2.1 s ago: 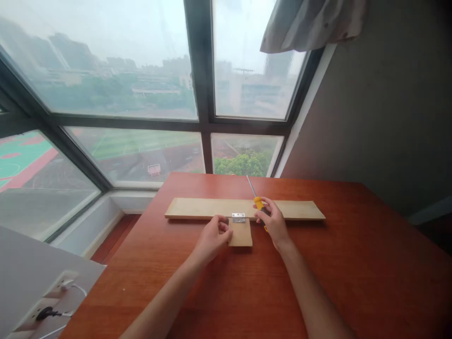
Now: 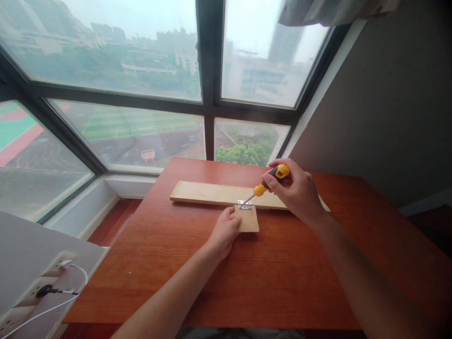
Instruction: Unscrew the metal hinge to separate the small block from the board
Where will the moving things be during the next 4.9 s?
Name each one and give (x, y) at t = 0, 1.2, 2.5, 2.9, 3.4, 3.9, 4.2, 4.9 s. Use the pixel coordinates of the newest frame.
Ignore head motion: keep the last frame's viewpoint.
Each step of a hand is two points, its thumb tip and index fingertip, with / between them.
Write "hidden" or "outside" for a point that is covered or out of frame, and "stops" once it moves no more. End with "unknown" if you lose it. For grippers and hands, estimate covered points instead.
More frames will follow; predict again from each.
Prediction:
yellow and black screwdriver: (266, 184) (258, 182) (253, 184) (251, 183) (250, 184) (251, 184) (248, 185) (252, 184)
right hand: (264, 178)/(268, 169) (265, 181)/(256, 162) (249, 171)/(248, 165) (256, 179)/(246, 165) (254, 179)/(244, 167) (256, 180)/(245, 166) (244, 176)/(245, 168) (250, 171)/(246, 165)

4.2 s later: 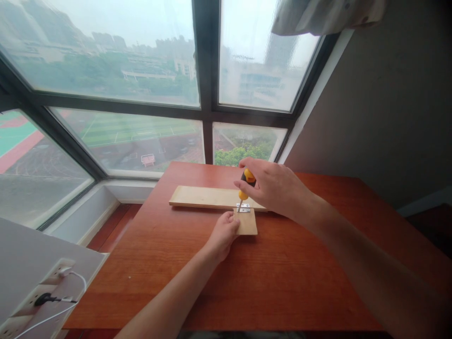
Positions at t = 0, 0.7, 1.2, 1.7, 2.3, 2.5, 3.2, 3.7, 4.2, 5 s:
right hand: (240, 180)/(241, 172) (247, 175)/(243, 169) (248, 176)/(243, 168) (250, 180)/(242, 166) (251, 181)/(242, 166) (243, 176)/(242, 168) (240, 177)/(243, 168) (244, 175)/(245, 167) (249, 174)/(244, 168) (250, 172)/(246, 167)

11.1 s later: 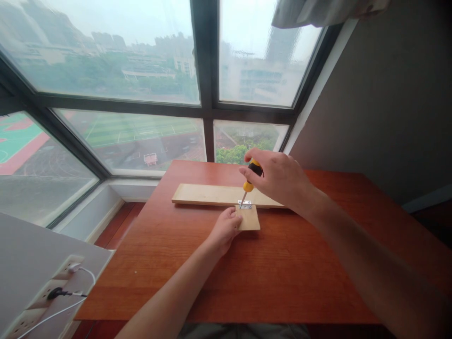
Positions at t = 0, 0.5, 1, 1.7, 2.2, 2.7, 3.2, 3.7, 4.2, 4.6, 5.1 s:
right hand: (246, 168)/(248, 164) (250, 167)/(250, 163) (255, 171)/(249, 160) (250, 165)/(251, 162) (253, 168)/(250, 162) (257, 173)/(248, 161) (250, 170)/(251, 162) (246, 167)/(252, 162) (248, 163)/(251, 157) (243, 168)/(250, 158) (246, 165)/(252, 155)

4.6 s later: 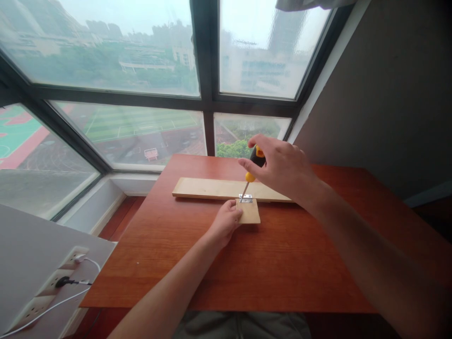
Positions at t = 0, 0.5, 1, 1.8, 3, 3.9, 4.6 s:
yellow and black screwdriver: (252, 170) (254, 170) (251, 166) (294, 204) (285, 217) (280, 177) (268, 177)
right hand: (244, 160)/(250, 151) (246, 158)/(253, 148) (258, 154)/(251, 134) (239, 196)/(245, 199) (279, 219)/(276, 222) (280, 158)/(283, 161) (266, 161)/(271, 162)

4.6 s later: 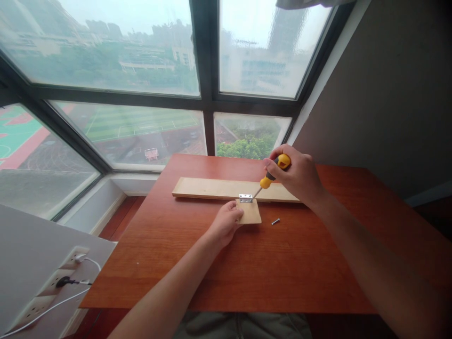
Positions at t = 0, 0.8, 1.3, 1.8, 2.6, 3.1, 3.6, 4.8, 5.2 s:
right hand: (266, 161)/(271, 162) (261, 166)/(260, 154) (257, 168)/(257, 159) (261, 167)/(257, 159) (266, 166)/(260, 158) (269, 171)/(258, 156) (267, 172)/(256, 156) (263, 164)/(257, 150) (261, 162)/(259, 154)

